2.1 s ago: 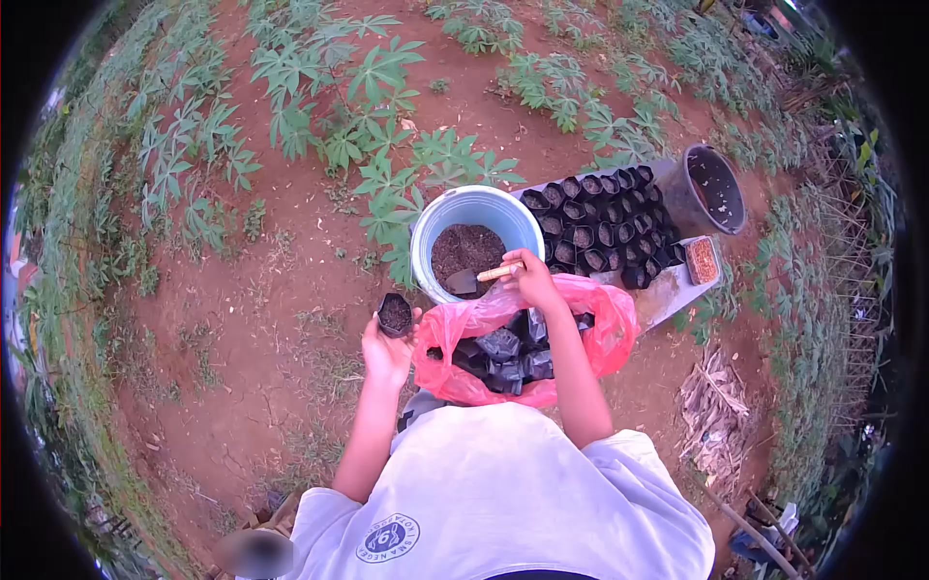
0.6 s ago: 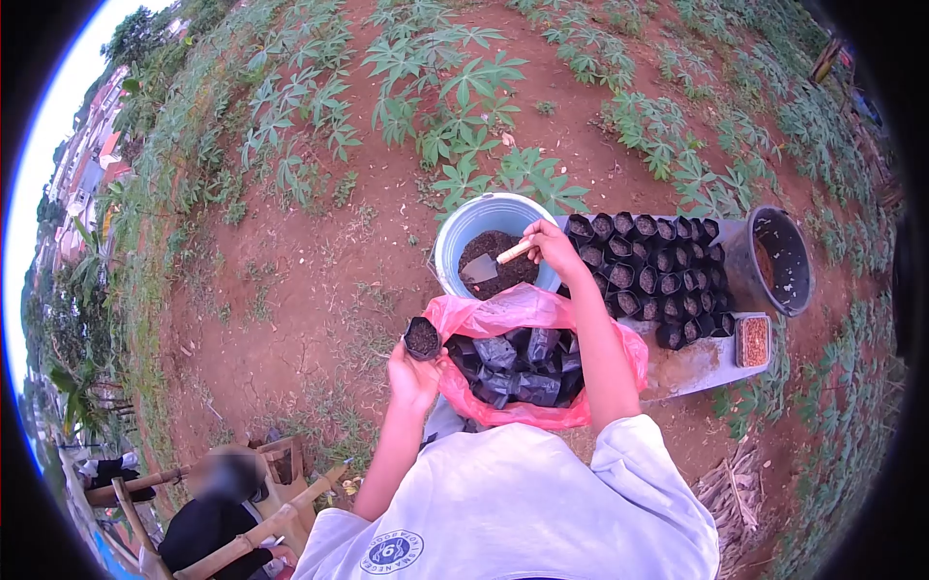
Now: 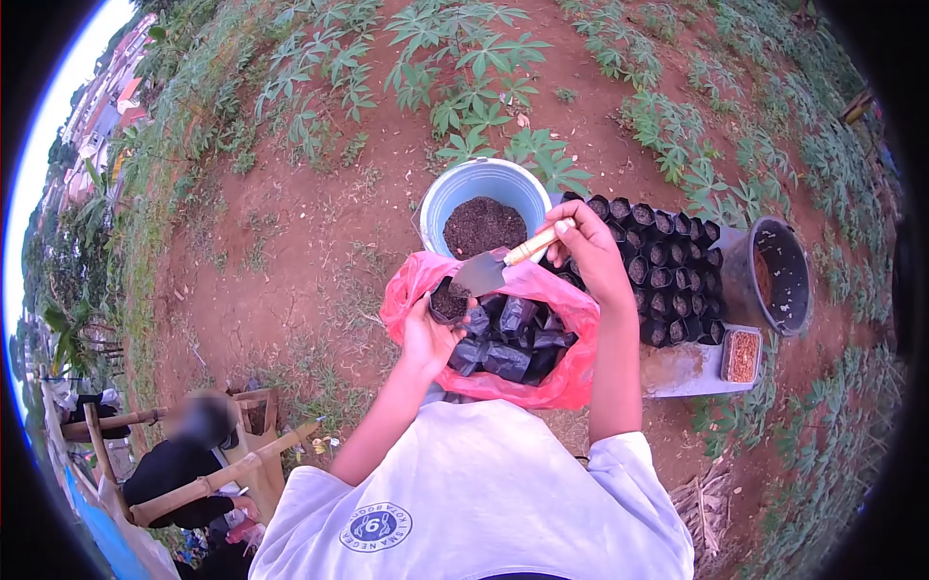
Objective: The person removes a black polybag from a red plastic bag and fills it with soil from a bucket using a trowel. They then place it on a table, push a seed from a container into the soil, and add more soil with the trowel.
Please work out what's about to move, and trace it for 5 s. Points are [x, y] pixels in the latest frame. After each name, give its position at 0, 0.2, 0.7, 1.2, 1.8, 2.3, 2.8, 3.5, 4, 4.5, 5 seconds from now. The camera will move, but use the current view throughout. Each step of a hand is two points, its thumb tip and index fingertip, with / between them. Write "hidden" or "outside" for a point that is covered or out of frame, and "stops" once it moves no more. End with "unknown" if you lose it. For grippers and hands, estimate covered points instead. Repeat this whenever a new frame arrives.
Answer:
soil-filled black polybag: [449, 303] [454, 309] [458, 313] [419, 299] [381, 271] [385, 261] [382, 263] [491, 339] [586, 399] [581, 408] [581, 408]
wooden-handled trowel: [505, 261] [497, 270] [486, 286] [514, 231] [482, 232] [497, 228] stops
left hand: [423, 294]/[456, 283] [432, 298]/[465, 286] [436, 301]/[470, 293] [398, 293]/[425, 284] [365, 263]/[390, 258] [371, 252]/[393, 249] [367, 255]/[390, 251] [471, 327]/[505, 323] [577, 384]/[600, 385] [568, 384]/[593, 389] [573, 383]/[590, 388]
right hand: [559, 223]/[549, 219] [544, 236]/[532, 229] [507, 273]/[507, 252] [529, 218]/[530, 202] [467, 235]/[472, 207] [498, 258]/[508, 229] [481, 273]/[494, 242] [538, 365]/[543, 328] [602, 433]/[630, 388] [573, 439]/[605, 396] [574, 433]/[598, 395]

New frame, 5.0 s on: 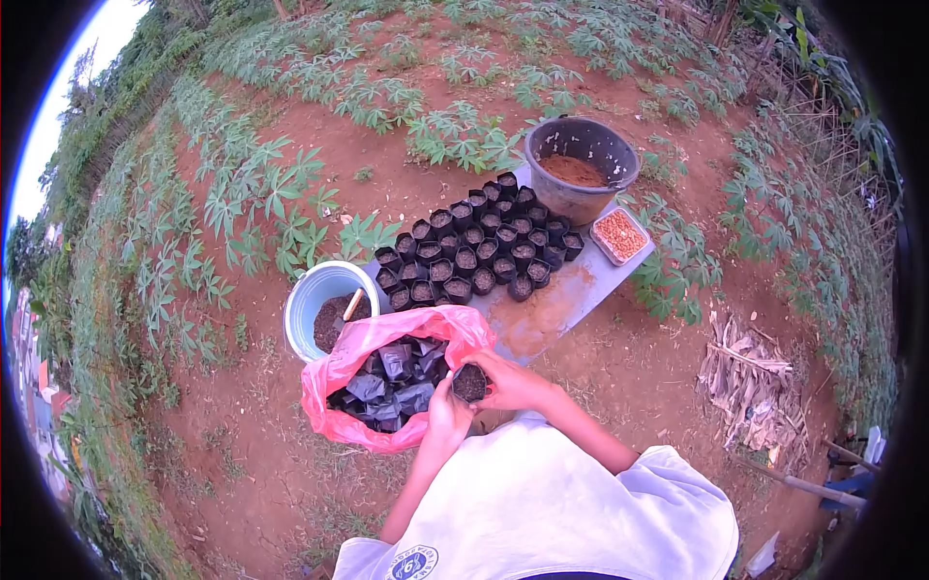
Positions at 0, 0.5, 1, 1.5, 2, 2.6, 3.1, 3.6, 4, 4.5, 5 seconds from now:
soil-filled black polybag: [469, 383] [531, 319] [593, 285] [590, 280] [567, 294] [533, 299] [515, 309] [517, 310] [521, 311] [516, 313] [503, 305]
left hand: [449, 372]/[468, 365] [506, 313]/[523, 307] [554, 294]/[559, 296] [554, 301]/[554, 317] [558, 297]/[550, 293] [525, 299]/[515, 294] [512, 310]/[500, 307] [508, 319]/[499, 317] [514, 325]/[504, 325] [511, 321]/[517, 323] [501, 315]/[498, 318]
right hand: [477, 404]/[466, 364] [539, 336]/[527, 300] [598, 306]/[585, 275] [596, 298]/[581, 270] [580, 308]/[558, 282] [550, 304]/[539, 282] [524, 307]/[532, 304] [525, 308]/[530, 305] [542, 308]/[539, 304] [558, 294]/[547, 282] [558, 288]/[548, 275]

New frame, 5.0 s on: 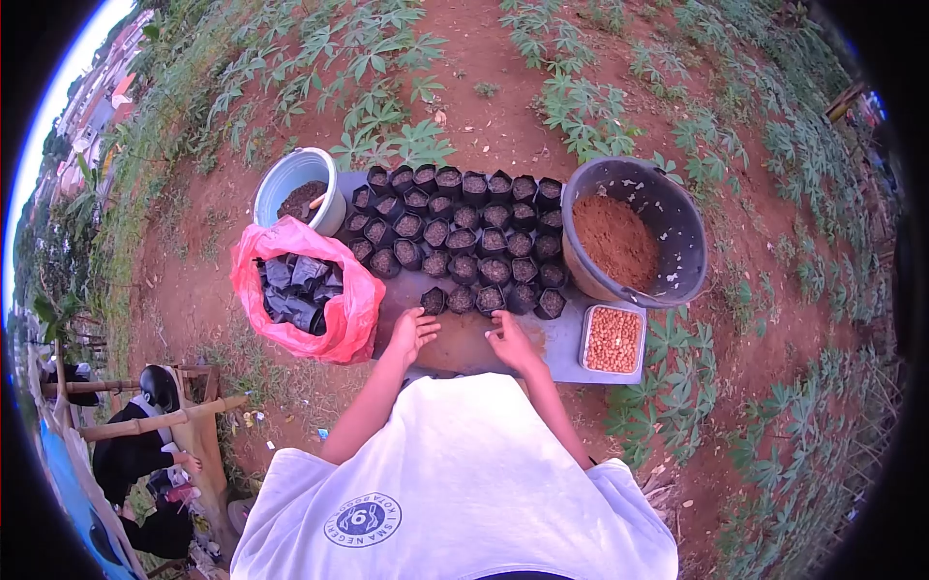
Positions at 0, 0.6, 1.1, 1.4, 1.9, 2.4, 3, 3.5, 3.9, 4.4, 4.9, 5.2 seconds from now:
empty black polybag: hidden hidden hidden hidden hidden [301, 279] [299, 284] [278, 275] [274, 282] [290, 280] [295, 278] [298, 270]
left hand: [419, 309]/[423, 308] [424, 303]/[427, 301] [419, 338]/[422, 337] [403, 321]/[412, 318] [278, 275]/[281, 266] [296, 287]/[292, 275] [296, 294]/[293, 283] [274, 269]/[280, 280] [276, 276]/[277, 279] [285, 285]/[279, 283] [280, 282]/[271, 279] [288, 280]/[277, 281]
right hand: [488, 334]/[496, 313] [485, 345]/[491, 321] [491, 351]/[486, 333] [491, 339]/[486, 321] [334, 275]/[330, 259] [298, 290]/[304, 261] [300, 287]/[304, 274] [277, 288]/[275, 280] [270, 292]/[268, 284] [289, 280]/[299, 281] [310, 272]/[316, 276] [309, 274]/[318, 277]

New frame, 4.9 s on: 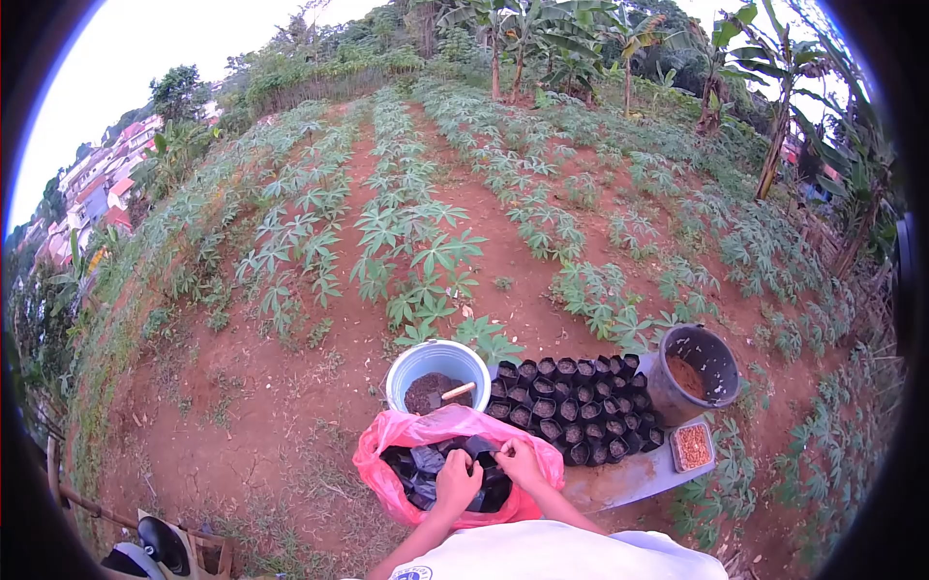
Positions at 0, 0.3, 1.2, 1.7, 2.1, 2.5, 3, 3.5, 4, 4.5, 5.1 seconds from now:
empty black polybag: [485, 460] [489, 452] [483, 457] [482, 460] [483, 462] [482, 457] [476, 457] [477, 452] [511, 470] [512, 490] [504, 478]
left hand: [478, 464]/[466, 463] [485, 461]/[472, 464] [466, 461]/[460, 462] [478, 471]/[468, 472] [477, 472]/[466, 472] [476, 467]/[466, 468] [469, 467]/[458, 469] [474, 468]/[461, 473] [508, 485]/[498, 481] [506, 507]/[504, 510] [501, 494]/[495, 496]
right hand: [493, 453]/[501, 455] [498, 454]/[508, 455] [496, 462]/[507, 458] [487, 472]/[496, 462] [490, 465]/[500, 459] [490, 463]/[499, 457] [491, 467]/[498, 457] [489, 463]/[498, 457] [526, 477]/[535, 472] [526, 500]/[535, 492] [512, 486]/[517, 474]

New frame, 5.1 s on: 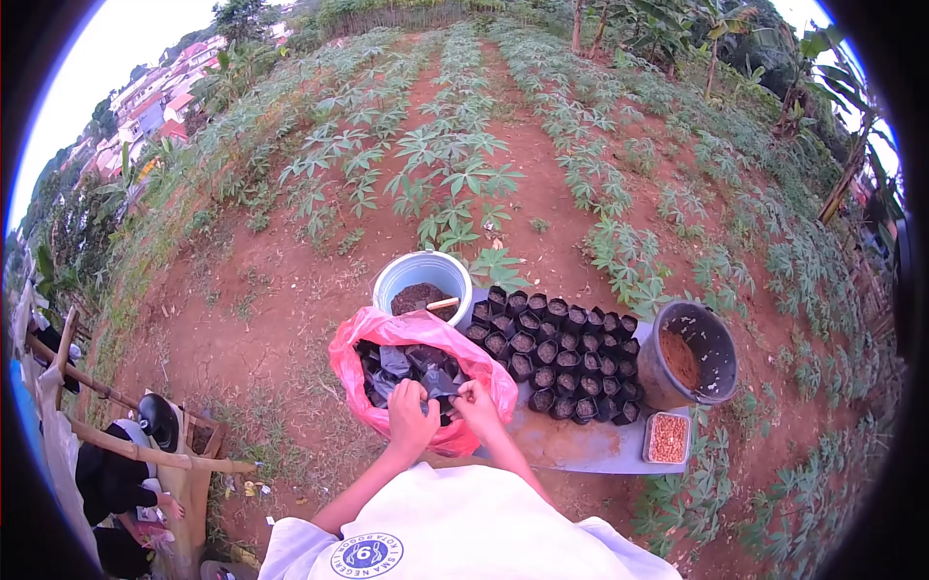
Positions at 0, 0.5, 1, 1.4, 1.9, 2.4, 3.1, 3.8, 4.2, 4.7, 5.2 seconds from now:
wooden-handled trowel: [431, 306] [431, 306] [431, 306] [430, 307] [428, 297] [456, 292] [512, 360] [519, 375] [511, 391] [497, 397] [513, 387]
empty black polybag: [441, 389] [384, 333] [348, 306] [342, 305] [349, 320] [362, 331] [445, 388] [479, 391] [479, 398] [475, 406] [480, 398]
left hand: [429, 401]/[422, 400] [380, 344]/[377, 320] [340, 304]/[352, 296] [335, 301]/[347, 296] [341, 314]/[353, 308] [353, 323]/[364, 316] [437, 384]/[440, 372] [469, 403]/[461, 386] [473, 408]/[469, 406] [469, 413]/[467, 412] [470, 413]/[463, 412]
right hand: [449, 401]/[458, 391] [395, 348]/[399, 335] [426, 288]/[433, 269] [443, 305]/[438, 295] [438, 300]/[437, 295] [460, 302]/[464, 296] [492, 382]/[496, 378] [488, 400]/[499, 392] [487, 408]/[499, 410] [486, 412]/[503, 421] [481, 410]/[500, 408]

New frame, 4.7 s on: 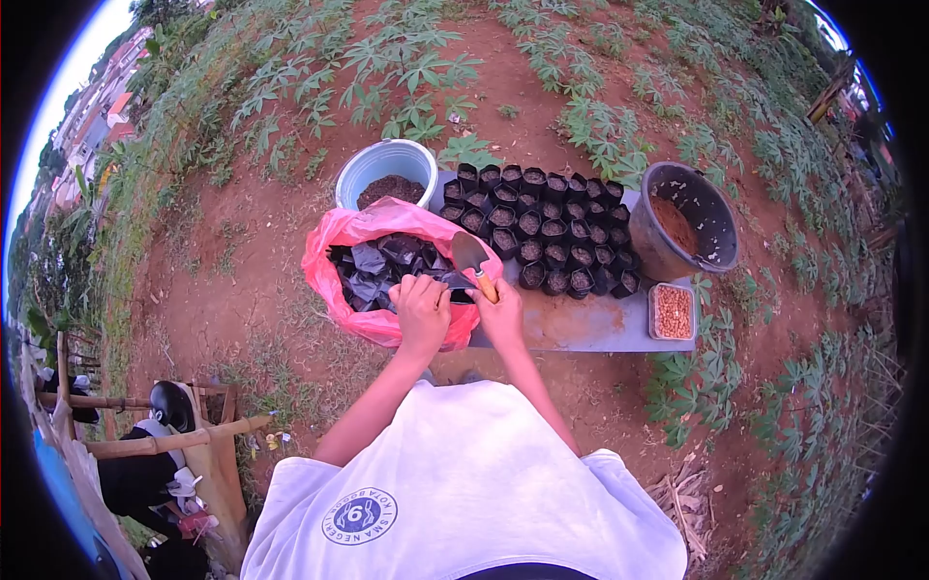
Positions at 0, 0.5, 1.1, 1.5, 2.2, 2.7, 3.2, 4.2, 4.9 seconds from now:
wooden-handled trowel: [479, 273] [494, 259] [503, 266] [510, 259] [502, 253] [481, 262] [495, 256] [493, 258] [503, 259]
empty black polybag: [454, 284] [458, 274] [470, 272] [474, 271] [480, 270] [468, 273] [468, 264] [462, 264] [470, 267]
left hand: [448, 293]/[445, 291] [451, 293]/[442, 292] [449, 289]/[441, 290] [456, 285]/[447, 288] [470, 288]/[461, 272] [455, 283]/[453, 278] [458, 275]/[443, 275] [455, 278]/[450, 286] [461, 284]/[453, 288]
right hand: [468, 290]/[489, 298] [462, 288]/[483, 284] [488, 287]/[496, 287] [482, 284]/[492, 263] [495, 275]/[507, 277] [484, 283]/[496, 279] [478, 279]/[478, 271] [476, 281]/[477, 272] [487, 281]/[497, 283]

